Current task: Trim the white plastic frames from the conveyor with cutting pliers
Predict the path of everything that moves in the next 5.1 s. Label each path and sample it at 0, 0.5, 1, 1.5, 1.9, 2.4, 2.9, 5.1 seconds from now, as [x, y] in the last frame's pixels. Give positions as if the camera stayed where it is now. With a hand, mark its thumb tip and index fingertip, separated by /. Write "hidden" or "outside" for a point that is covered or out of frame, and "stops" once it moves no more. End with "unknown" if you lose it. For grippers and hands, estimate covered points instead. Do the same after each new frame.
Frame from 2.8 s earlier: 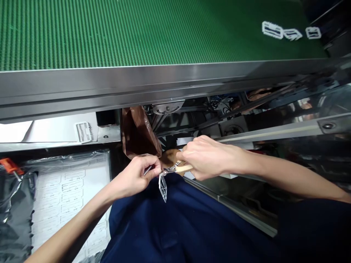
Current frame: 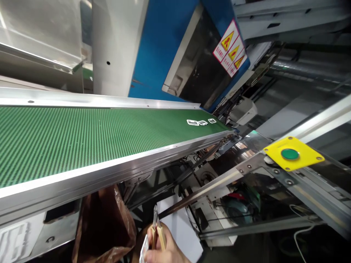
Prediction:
cutting pliers with cream handles: hidden [150, 227] [151, 225] [143, 244] [148, 246] [151, 247] [152, 225] [189, 99]
white plastic frame: hidden [135, 258] [130, 259] outside outside outside outside outside
white plastic frame: [193, 123] [193, 123] [193, 123] [193, 123] [193, 123] [193, 123] [193, 123] [181, 112]

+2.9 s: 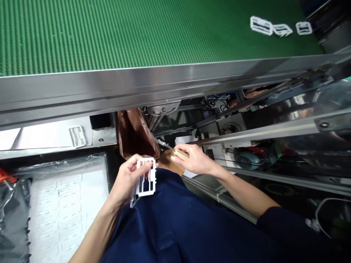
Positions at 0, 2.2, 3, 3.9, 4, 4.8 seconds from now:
cutting pliers with cream handles: [175, 151] outside [162, 152] [165, 164] [163, 170] [161, 176]
white plastic frame: [146, 177] [132, 181] [134, 192] hidden hidden hidden
stack of white plastic frames: [134, 196] [125, 187] [130, 198] [133, 180] [130, 181] [136, 180]
white plastic frame: [262, 26] outside [158, 181] [153, 182] [152, 186] [153, 190]
left hand: [153, 162]/[148, 165] [129, 159]/[131, 159] [148, 171]/[150, 168] [151, 175]/[152, 170] [147, 177]/[148, 168] [150, 176]/[152, 179]
right hand: [173, 159]/[177, 159] outside [160, 171]/[160, 161] [155, 187]/[156, 172] [153, 191]/[155, 177] [153, 195]/[154, 182]

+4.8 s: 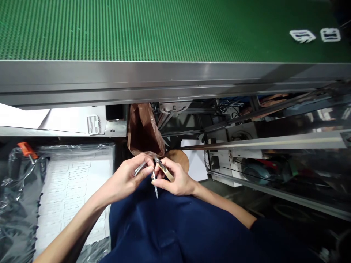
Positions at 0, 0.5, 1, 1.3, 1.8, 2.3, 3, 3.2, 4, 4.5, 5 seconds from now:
cutting pliers with cream handles: [164, 169] [165, 170] [165, 172] [164, 173] [174, 171] [172, 169] [177, 155] [179, 153] [170, 162] [171, 161] [171, 152]
stack of white plastic frames: [140, 169] [142, 171] [140, 172] [141, 174] [141, 173] [142, 171] [139, 183] [141, 182] [144, 189] [144, 189] [144, 183]
white plastic frame: [155, 183] [155, 184] [155, 186] [155, 186] [155, 189] [156, 189] [155, 185] [155, 181] [143, 177] [143, 177] [145, 168]
left hand: [154, 167]/[155, 171] [155, 172]/[156, 175] [154, 174]/[155, 174] [155, 173]/[154, 177] [154, 170]/[149, 176] [156, 168]/[152, 176] [157, 168]/[154, 171] [159, 173]/[156, 166] [144, 163]/[154, 160] [143, 164]/[154, 161] [140, 154]/[151, 149]
right hand: [154, 186]/[157, 174] [155, 187]/[157, 173] [155, 188]/[157, 175] [154, 191]/[156, 177] [180, 175]/[176, 168] [185, 170]/[177, 165] [184, 159]/[187, 160] [181, 160]/[183, 158] [175, 167]/[173, 160] [177, 165]/[176, 163] [165, 160]/[167, 158]

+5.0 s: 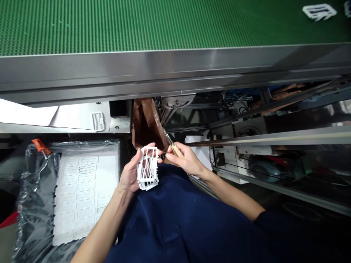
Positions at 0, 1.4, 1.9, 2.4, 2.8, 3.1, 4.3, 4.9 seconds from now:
cutting pliers with cream handles: [174, 148] [169, 156] stops
stack of white plastic frames: [148, 178] [147, 172] stops
left hand: [142, 150]/[154, 144] [138, 148]/[146, 140] [136, 146]/[147, 140] [137, 146]/[147, 140] [137, 146]/[147, 140] stops
right hand: [168, 156]/[170, 154] [158, 172]/[163, 166] [157, 171]/[163, 165] [157, 170]/[162, 165] [158, 170]/[162, 165] [158, 170]/[162, 163] [158, 169]/[161, 161] [159, 170]/[160, 160]

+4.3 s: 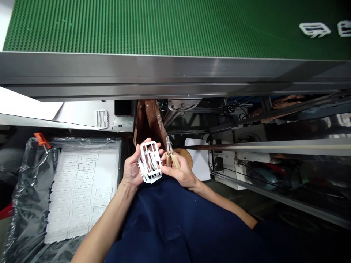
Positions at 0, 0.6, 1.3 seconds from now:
cutting pliers with cream handles: [171, 156] [171, 156] [181, 152]
white plastic frame: [151, 159] [152, 159] [159, 154]
right hand: [162, 170]/[164, 162] [163, 171]/[163, 161] [170, 162]/[172, 158]

